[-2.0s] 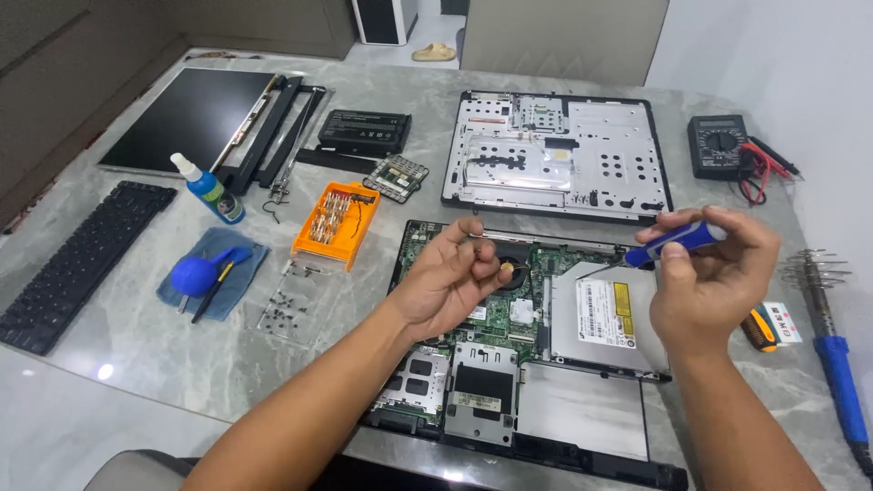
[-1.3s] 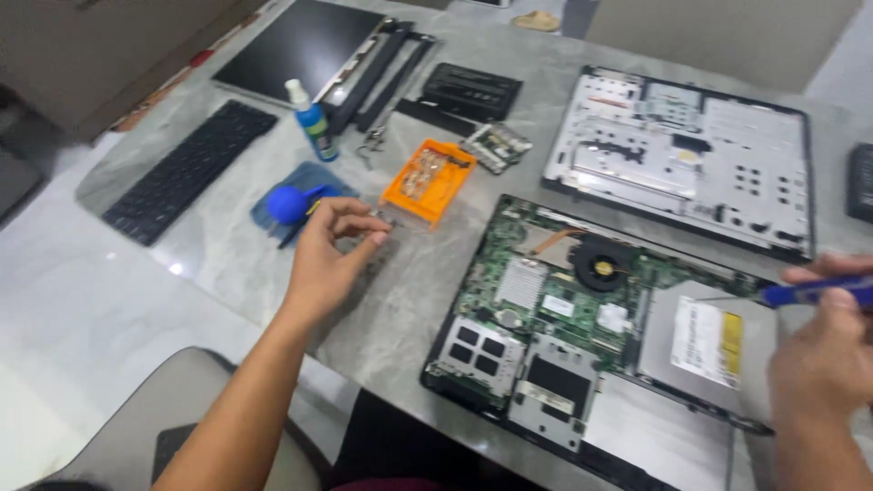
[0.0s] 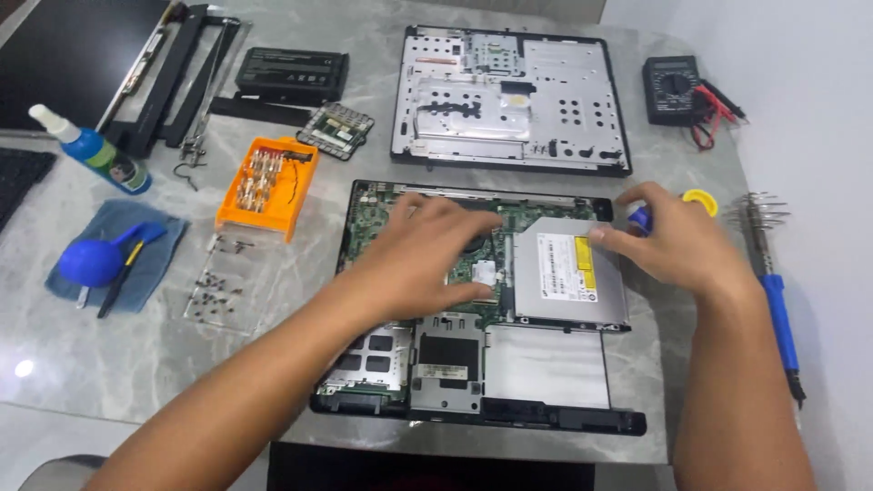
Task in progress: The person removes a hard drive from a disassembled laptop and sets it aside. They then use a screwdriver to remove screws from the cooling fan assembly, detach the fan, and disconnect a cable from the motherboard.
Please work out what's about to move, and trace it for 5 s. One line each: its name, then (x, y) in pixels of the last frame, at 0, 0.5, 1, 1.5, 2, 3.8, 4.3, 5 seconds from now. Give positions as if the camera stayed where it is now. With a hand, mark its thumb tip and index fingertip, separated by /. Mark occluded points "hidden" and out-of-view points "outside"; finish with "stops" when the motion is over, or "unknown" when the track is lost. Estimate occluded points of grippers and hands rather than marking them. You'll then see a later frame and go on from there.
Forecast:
blue and grey screwdriver: (638, 220) (631, 223) (708, 184) (656, 263) (674, 259) hidden hidden hidden
silver optical drive with yellow and white label: (567, 273) (582, 272) (615, 226) (548, 196) (556, 199) (306, 22) (313, 27) (314, 32)
left hand: (489, 297)/(500, 218) (518, 306)/(540, 227) (548, 272)/(531, 186) (453, 189)/(465, 157) (458, 190)/(456, 140) (278, 17)/(264, 19) (290, 31)/(271, 36) (331, 3)/outside
right hand: (590, 234)/(617, 209) (591, 236)/(628, 230) (670, 174)/(683, 184) (640, 238)/(646, 234) (651, 216)/(657, 228) unknown

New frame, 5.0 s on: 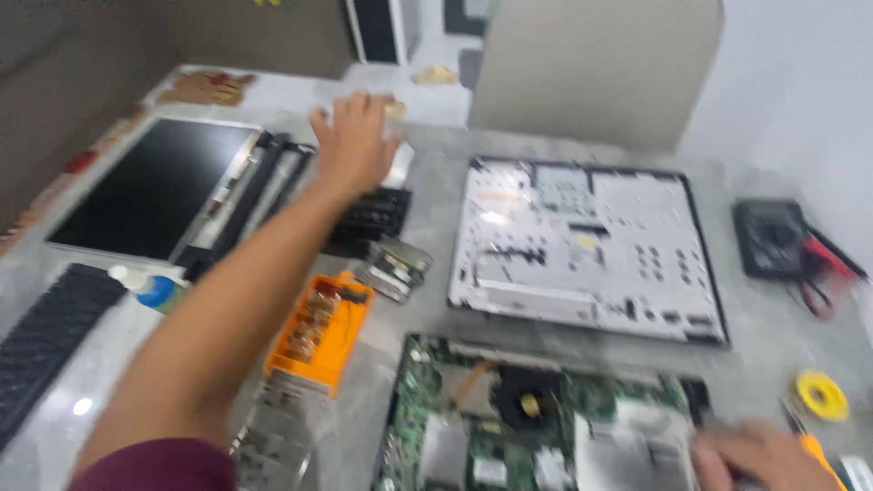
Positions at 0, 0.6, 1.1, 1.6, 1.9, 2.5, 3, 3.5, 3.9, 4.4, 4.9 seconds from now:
blue and grey screwdriver: hidden (764, 431) (709, 402) (707, 401) (705, 399) (708, 386) (699, 381) (706, 393) (734, 482) outside (716, 467)
left hand: (395, 141)/(385, 105) (488, 327)/(479, 261) (430, 345)/(422, 306) (436, 348)/(440, 334) (436, 348)/(441, 334) (443, 358)/(452, 340) (456, 374)/(464, 356) (474, 397)/(488, 391) outside/(542, 481) (503, 487)/(554, 486) (515, 489)/(534, 464)
right hand: (697, 419)/(698, 421) (725, 404)/(728, 378) (675, 391)/(694, 368) (668, 387)/(682, 379) (664, 384)/(687, 369) (660, 378)/(694, 377) (660, 370)/(688, 369) (672, 375)/(684, 374) (759, 427)/(738, 431) outside/(712, 483) (767, 487)/(736, 436)

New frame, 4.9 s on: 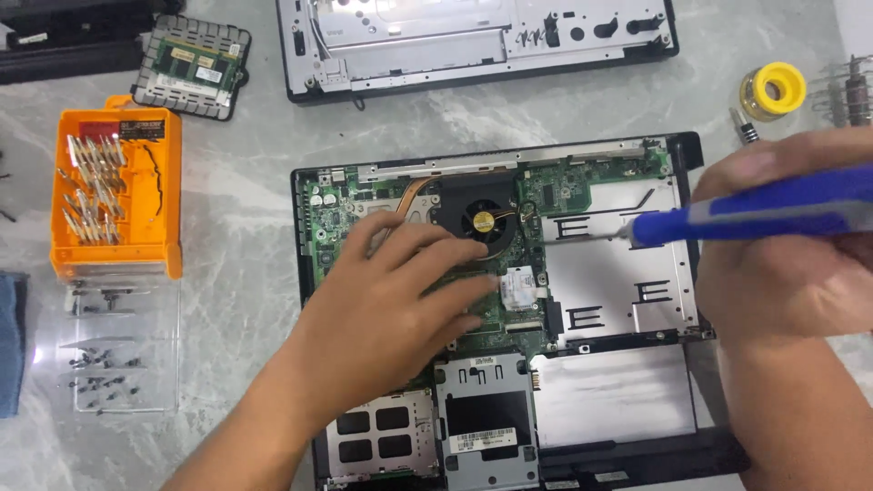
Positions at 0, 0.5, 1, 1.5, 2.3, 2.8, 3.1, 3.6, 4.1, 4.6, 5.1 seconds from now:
blue and grey screwdriver: (730, 218) (656, 258) (621, 267) (624, 263) (641, 290) (609, 344) (579, 409) (617, 383) (627, 473) (615, 347) (661, 402)
left hand: (476, 318)/(494, 286) (473, 321)/(502, 291) (479, 330)/(506, 292) (482, 331)/(510, 290) (490, 353)/(520, 316) (492, 382)/(511, 334) (489, 394)/(504, 345) (481, 408)/(503, 357) (488, 396)/(519, 349) (506, 378)/(520, 335) (523, 356)/(523, 325)
right hand: (825, 224)/(749, 172) (665, 310)/(783, 223) (665, 263)/(701, 242) (667, 298)/(728, 242) (648, 298)/(721, 259) (592, 334)/(658, 300) (655, 387)/(640, 332) (694, 358)/(723, 312) (652, 460)/(705, 463) (625, 306)/(613, 245) (732, 360)/(716, 260)

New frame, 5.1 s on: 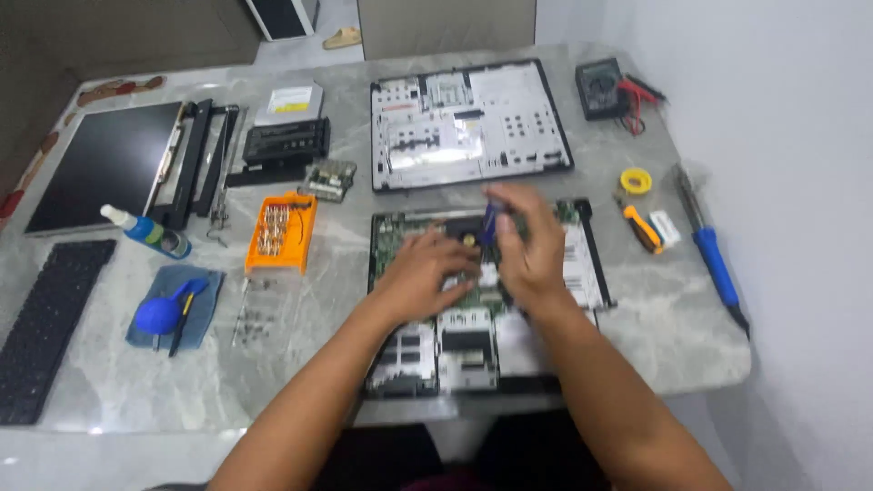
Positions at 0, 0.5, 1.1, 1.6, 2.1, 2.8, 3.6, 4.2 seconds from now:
blue and grey screwdriver: (488, 229) (488, 216) (486, 221) (489, 213) (497, 219) (501, 209) (534, 212) (519, 213)
left hand: (473, 281)/(476, 270) (478, 277)/(475, 259) (471, 267)/(471, 259) (478, 268)/(471, 260) (475, 268)/(471, 261) (477, 270)/(473, 265) (469, 259)/(469, 255) (456, 247)/(458, 229)
right hand: (500, 206)/(489, 176) (482, 212)/(496, 177) (491, 214)/(500, 178) (481, 213)/(506, 170) (495, 214)/(505, 169) (506, 205)/(523, 159) (549, 202)/(566, 161) (528, 205)/(540, 165)

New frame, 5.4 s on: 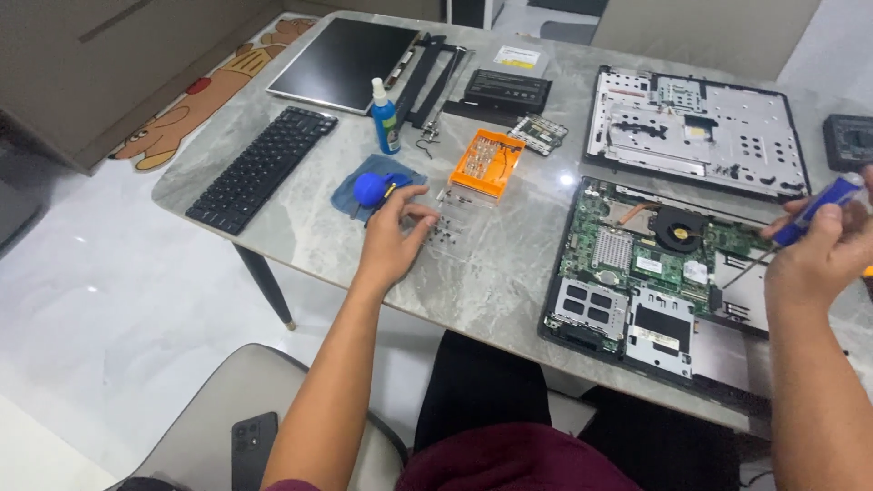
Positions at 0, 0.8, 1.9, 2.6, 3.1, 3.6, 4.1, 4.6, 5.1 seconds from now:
blue and grey screwdriver: (805, 221) (825, 224) (811, 221) (812, 224) (758, 216) (793, 235) (793, 238) (810, 258) (812, 245)
left hand: (432, 218)/(427, 192) (673, 258)/(695, 235) (721, 285)/(725, 276) (836, 233)/(823, 213) (808, 231)/(802, 189) (843, 197)/(849, 210) (828, 207)/(871, 198) (838, 243)/(866, 218) (844, 220)/outside
right hand: (833, 213)/(853, 186) (833, 204)/outside (829, 203)/(858, 185) (870, 231)/(861, 189) (730, 286)/(717, 259) (741, 276)/(715, 258) (736, 278)/(718, 261) (730, 278)/(719, 253) (742, 277)/(718, 255)

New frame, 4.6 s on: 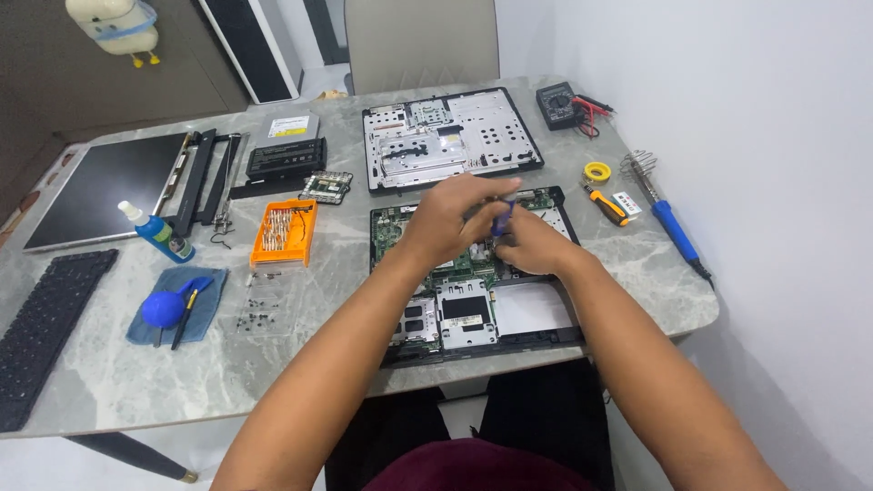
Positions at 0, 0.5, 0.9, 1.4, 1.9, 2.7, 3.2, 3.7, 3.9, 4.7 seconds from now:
blue and grey screwdriver: (501, 222) (489, 215) (487, 227) (477, 226) (476, 222) (482, 221) (482, 217) (477, 216) (475, 221) (439, 208)
left hand: (508, 205)/(515, 181) (495, 191)/(510, 175) (511, 221)/(488, 199) (490, 197)/(502, 185) (496, 209)/(496, 181) (483, 197)/(513, 171) (483, 202)/(506, 167) (494, 213)/(486, 195) (488, 212)/(482, 195) (454, 206)/(425, 194)
right hand: (497, 249)/(486, 231) (497, 247)/(479, 235) (491, 246)/(480, 232) (488, 256)/(479, 235) (480, 264)/(475, 239) (478, 268)/(487, 252) (484, 266)/(490, 259) stops

